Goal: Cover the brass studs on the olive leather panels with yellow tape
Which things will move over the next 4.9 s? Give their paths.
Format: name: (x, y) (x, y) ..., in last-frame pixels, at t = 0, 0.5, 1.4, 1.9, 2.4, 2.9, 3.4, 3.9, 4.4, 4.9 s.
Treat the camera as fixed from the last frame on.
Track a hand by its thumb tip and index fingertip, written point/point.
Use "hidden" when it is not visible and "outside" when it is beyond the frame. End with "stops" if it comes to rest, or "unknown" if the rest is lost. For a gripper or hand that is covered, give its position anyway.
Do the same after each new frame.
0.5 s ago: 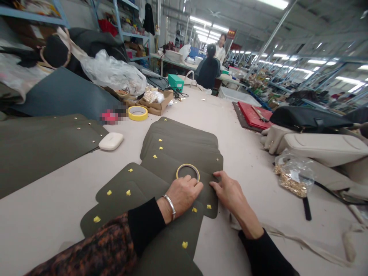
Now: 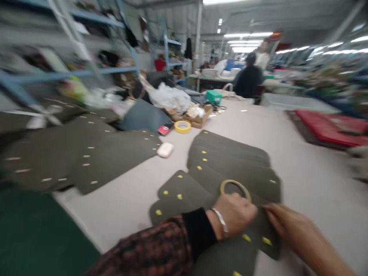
thin yellow tape roll: (236, 193) (240, 187) (249, 194) (245, 191) (242, 189) (239, 190) (249, 190) (258, 194) (254, 185) (244, 184)
left hand: (252, 217)/(249, 218) (254, 206)/(263, 205) (267, 209)/(265, 209) (260, 208)/(258, 211) (256, 210)/(254, 211) (255, 209)/(253, 212) (267, 206)/(277, 198) (275, 210)/(279, 197) (272, 201)/(270, 205) (259, 202)/(256, 203)
right hand: (250, 203)/(244, 210) (256, 211)/(253, 209) (284, 218)/(276, 218) (282, 205)/(279, 209) (275, 203)/(271, 201) (278, 209)/(271, 210) (275, 209)/(271, 212) (288, 214)/(278, 213) (284, 204)/(280, 206) (275, 188)/(272, 192)

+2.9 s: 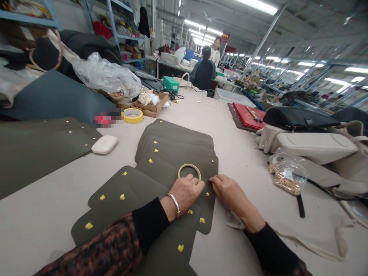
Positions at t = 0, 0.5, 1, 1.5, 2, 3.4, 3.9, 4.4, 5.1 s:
thin yellow tape roll: (189, 175) (195, 174) (200, 176) (198, 168) (194, 168) (173, 155) (141, 168) (107, 180) (108, 181)
small stack of olive leather panels: (147, 234) (147, 234) (147, 234) (147, 234) (147, 234) (147, 234) (147, 244) (152, 243) (163, 219)
left hand: (201, 188)/(200, 191) (207, 184)/(214, 176) (211, 186)/(215, 174) (211, 179)/(210, 182) (204, 181)/(203, 183) (184, 167)/(184, 167) (111, 176)/(111, 176) (120, 186)/(113, 179) (123, 193)/(118, 178)
right hand: (217, 183)/(212, 185) (215, 184)/(212, 187) (219, 187)/(214, 188) (219, 179)/(216, 181) (216, 167)/(214, 170) (214, 182)/(213, 174) outside outside/(171, 239) (201, 186)/(201, 169)

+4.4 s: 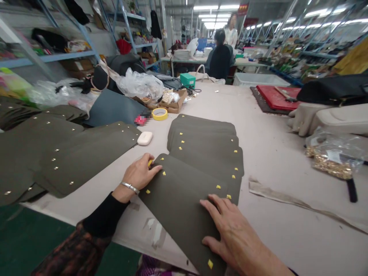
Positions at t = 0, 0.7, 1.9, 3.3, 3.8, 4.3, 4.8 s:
thin yellow tape roll: (149, 163) (150, 164) (216, 153) (210, 150) (208, 150) (207, 150) (210, 146)
small stack of olive leather panels: (187, 207) (193, 192) (190, 195) stops
left hand: (159, 167)/(153, 163) (162, 172)/(156, 162) (217, 160)/(223, 144) (220, 157)/(219, 160) (218, 157)/(218, 159) (217, 156)/(217, 159) (217, 154)/(219, 156)
right hand: (210, 239)/(201, 204) (223, 167)/(221, 153) (241, 158)/(234, 156) (235, 152)/(236, 158) (231, 158)/(230, 162) (236, 155)/(236, 153) (230, 157)/(228, 160)

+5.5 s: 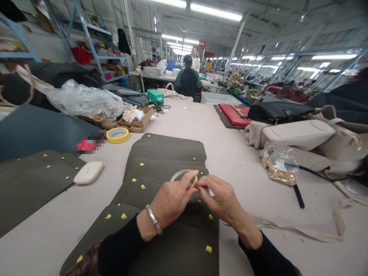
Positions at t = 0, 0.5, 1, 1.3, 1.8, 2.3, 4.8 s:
left hand: (196, 188)/(198, 172) (194, 186)/(194, 191) (193, 191)/(193, 194) (193, 191)/(192, 194) unknown
right hand: (202, 188)/(197, 189) (201, 184)/(200, 187) (202, 173)/(202, 177) (202, 174)/(201, 175) unknown

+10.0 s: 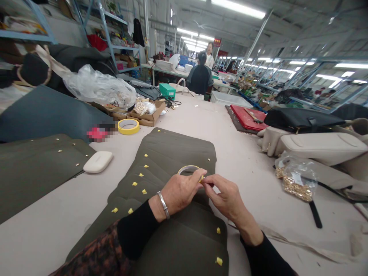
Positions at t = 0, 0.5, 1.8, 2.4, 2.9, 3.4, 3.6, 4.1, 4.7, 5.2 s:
thin yellow tape roll: (190, 174) (187, 174) (182, 171) (179, 172) (190, 176) (192, 176) (189, 176) (186, 173) stops
left hand: (200, 185)/(206, 173) (199, 182)/(198, 185) (192, 182)/(192, 185) (191, 180)/(190, 182) (196, 180)/(203, 168) (199, 183)/(202, 177) (198, 181)/(198, 183) (197, 184)/(197, 186) (196, 185)/(195, 187) (194, 181)/(195, 183)
right hand: (208, 185)/(203, 186) (206, 184)/(204, 186) (204, 178)/(205, 175) (205, 180)/(202, 181) (208, 180)/(204, 177) (207, 183)/(203, 185) (206, 184)/(202, 185) (212, 178)/(213, 181) (210, 182)/(207, 184) (212, 184)/(208, 185)

